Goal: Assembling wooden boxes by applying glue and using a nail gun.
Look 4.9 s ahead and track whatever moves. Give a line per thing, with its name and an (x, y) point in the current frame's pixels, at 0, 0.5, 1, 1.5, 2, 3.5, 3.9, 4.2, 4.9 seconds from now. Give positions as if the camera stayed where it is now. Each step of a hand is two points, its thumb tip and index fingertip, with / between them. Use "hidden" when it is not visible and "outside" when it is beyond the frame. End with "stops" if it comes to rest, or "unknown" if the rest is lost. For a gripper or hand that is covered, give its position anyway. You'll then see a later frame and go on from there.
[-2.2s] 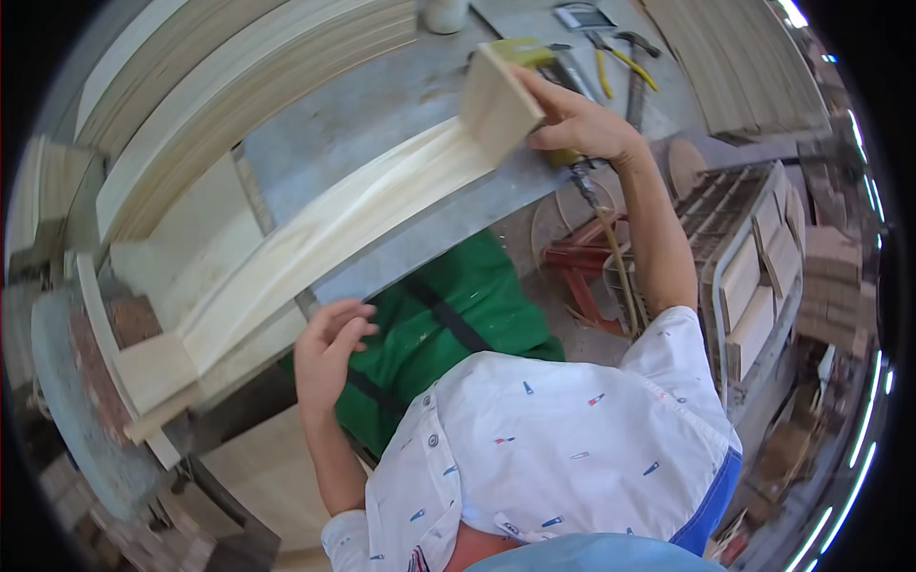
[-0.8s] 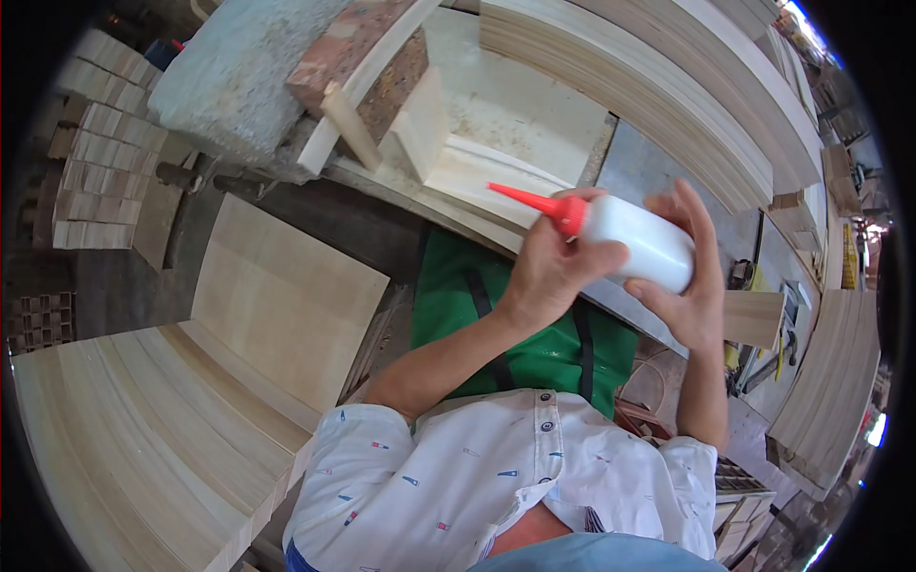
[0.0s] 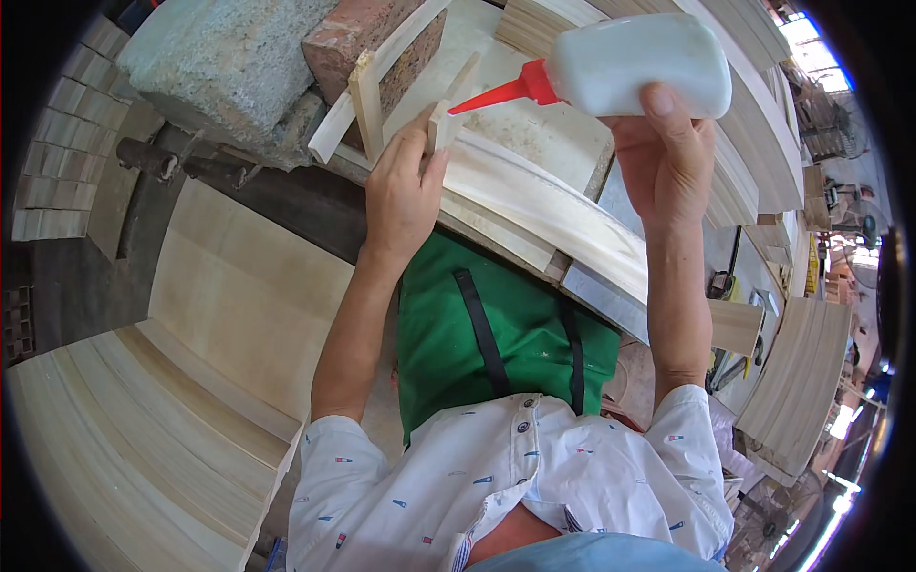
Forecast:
wooden box frame with two end panels: (570, 222) (566, 219) (569, 219) (578, 222) (628, 253) (656, 272) (656, 273) (654, 273) (600, 260)
white glue bottle with red nozzle: (623, 69) (598, 67) (605, 51) (610, 23) (814, 312) (805, 390) (803, 408) (810, 416) (737, 244)
left hand: (448, 155)/(426, 110) (444, 149)/(433, 133) (442, 153)/(431, 122) (439, 156)/(429, 128) (567, 266)/(567, 207) (717, 347)/(746, 289) (714, 344)/(748, 289) (714, 347)/(746, 296) (548, 263)/(580, 216)
right hand: (664, 90)/(649, 38) (627, 90)/(632, 42) (632, 70)/(634, 25) (625, 20)/outside (816, 326)/(819, 300) (803, 380)/(806, 373) (794, 397)/(800, 393) (807, 412)/(811, 404) (743, 251)/(740, 240)

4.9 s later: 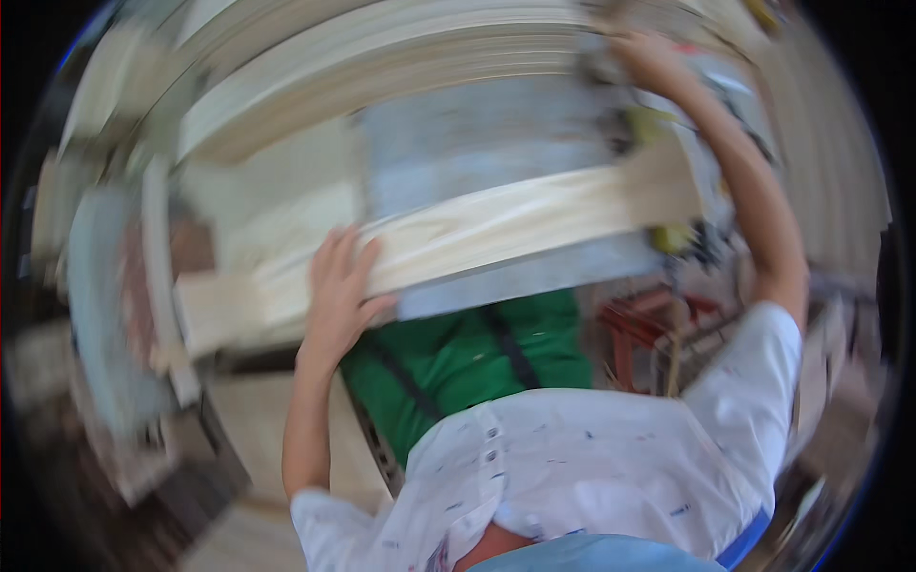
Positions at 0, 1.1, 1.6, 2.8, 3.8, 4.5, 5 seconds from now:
wooden box frame with two end panels: (451, 240) (438, 204) (417, 215) (404, 228) (401, 225) (418, 233) (418, 233)
long pale wooden plank with pink streak: (365, 31) (365, 31) (365, 31) (330, 40) (262, 225) (261, 235) (473, 135)
left hand: (390, 301)/(374, 244) (328, 281)/(295, 226) (224, 275)/(219, 266) (231, 278)/(225, 270) (249, 287)/(238, 281) (256, 321)/(246, 309) (288, 285)/(261, 204)
right hand: (631, 56)/(618, 47) (633, 195)/(636, 193) (635, 182)/(636, 174) (367, 49)/(328, 5) (377, 238)/(297, 188) (368, 248)/(290, 203) (351, 257)/(311, 210)

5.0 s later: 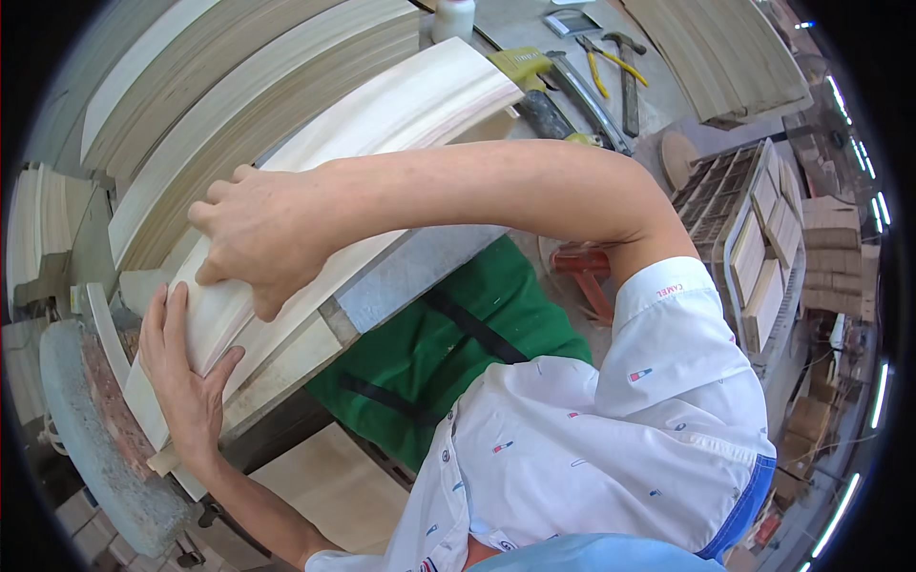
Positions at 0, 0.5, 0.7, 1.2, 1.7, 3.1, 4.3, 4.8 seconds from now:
wooden box frame with two end panels: (336, 279) (336, 279) (336, 279) (336, 279) (336, 279) (336, 279) (312, 257) (311, 256)
long pale wooden plank with pink streak: (336, 143) (303, 187) (284, 226) (198, 303) (206, 321) (262, 248) (300, 186) (314, 173)
yellow-green pneumatic nail gun: (547, 103) (547, 103) (539, 110) hidden (89, 507) hidden (569, 100) (569, 100)
left hand: (231, 355)/(178, 286) (216, 372)/(164, 304) (219, 368)/(168, 306) (228, 340)/(172, 297) (231, 342)/(174, 304) (224, 366)/(162, 299) (462, 133)/(469, 64) (462, 139)/(482, 75)
right hand: (270, 300)/(222, 273) (550, 90)/(565, 63) (524, 112)/(536, 84) unknown

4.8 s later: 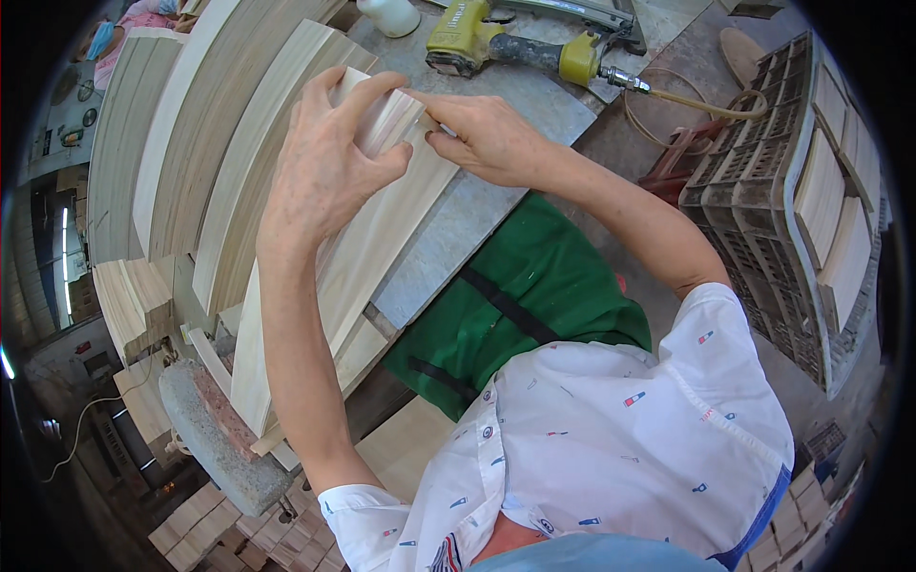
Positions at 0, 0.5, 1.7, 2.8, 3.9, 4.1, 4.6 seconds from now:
wooden box frame with two end panels: (375, 246) (372, 240) (394, 226) (399, 226) (355, 295) stops
long pale wooden plank with pink streak: (286, 236) (286, 231) (282, 256) (289, 254) (323, 164) (327, 152) (323, 161)
yellow-green pneumatic nail gun: (522, 43) (522, 43) outside (485, 42) (477, 7) (476, 18) (482, 26)
left hand: (399, 149)/(394, 78) (395, 146)/(389, 78) (398, 138)/(395, 73) (396, 139)/(389, 72) (346, 117)/(349, 78) (346, 120)/(356, 78) (338, 112)/(350, 82)
right hand: (435, 132)/(399, 87) (436, 128)/(398, 81) outside (409, 47)/(455, 11) outside/(512, 20) (478, 7)/(510, 26) (487, 21)/(509, 34)

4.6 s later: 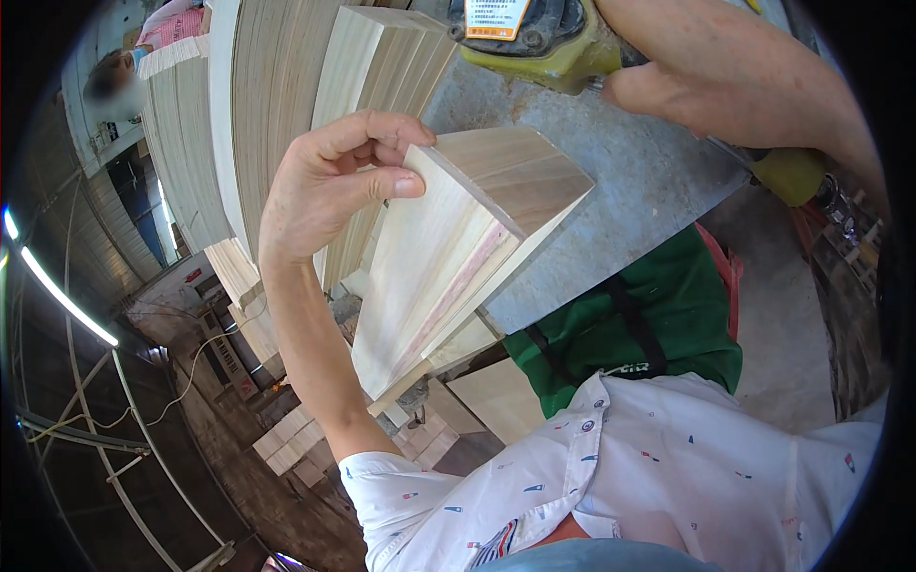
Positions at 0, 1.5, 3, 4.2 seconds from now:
wooden box frame with two end panels: (469, 307) (467, 315) (474, 302) (414, 384)
long pale wooden plank with pink streak: (415, 272) (420, 275) (433, 264) (372, 363)
yellow-green pneumatic nail gun: (615, 64) (554, 19) (417, 325) outside
left hand: (420, 190)/(426, 139) (445, 159)/(445, 120) (446, 143)/(431, 138) (411, 382)/(402, 376)
right hand: (625, 69)/(656, 72) (385, 55)/outside (343, 374)/(415, 200) outside

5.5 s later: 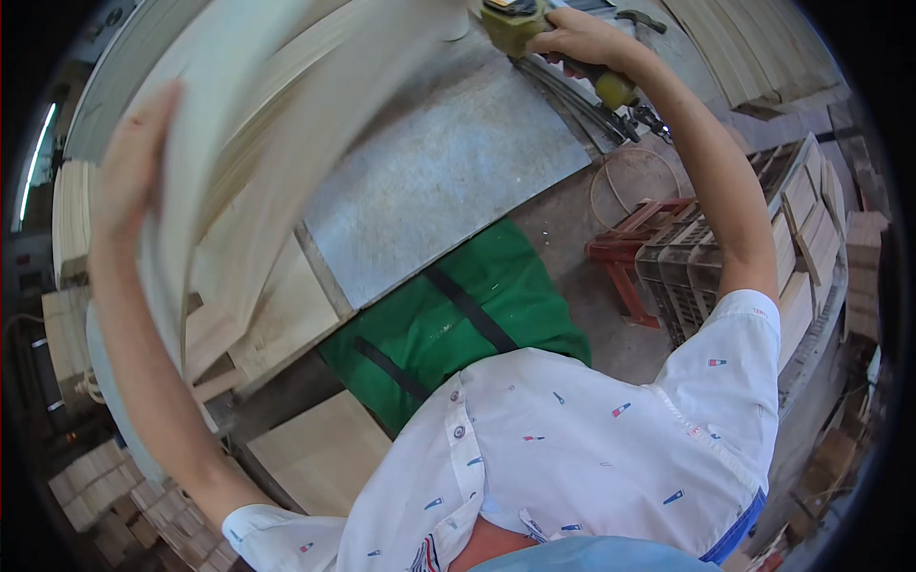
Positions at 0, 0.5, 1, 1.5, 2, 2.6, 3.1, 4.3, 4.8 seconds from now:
wooden box frame with two end panels: (303, 164) (371, 169) (408, 186) (314, 180) (310, 189) (316, 171) (318, 172) (317, 163) (305, 168)
long pale wooden plank with pink streak: (193, 122) (393, 201) (433, 198) (385, 185) (389, 179) (400, 180) (397, 180) (392, 178) (293, 224)
yellow-green pneumatic nail gun: (565, 54) (591, 103) (568, 73) (567, 54) (640, 2) (610, 35) (607, 34) (585, 13) (606, 4)
left hand: (166, 95)/(187, 95) (306, 124)/(301, 146) (494, 179)/(519, 89) (480, 116)/(494, 73) (475, 106)/(497, 68) (465, 111)/(495, 68) (476, 112)/(495, 62) (484, 122)/(457, 13) (494, 123)/(457, 21)
right hand: (537, 45)/(555, 54) (538, 46)/(548, 50) (534, 53)/(542, 45) (541, 41)/(544, 42) outside (621, 34)/(642, 36) (619, 38)/(638, 36) outside outside

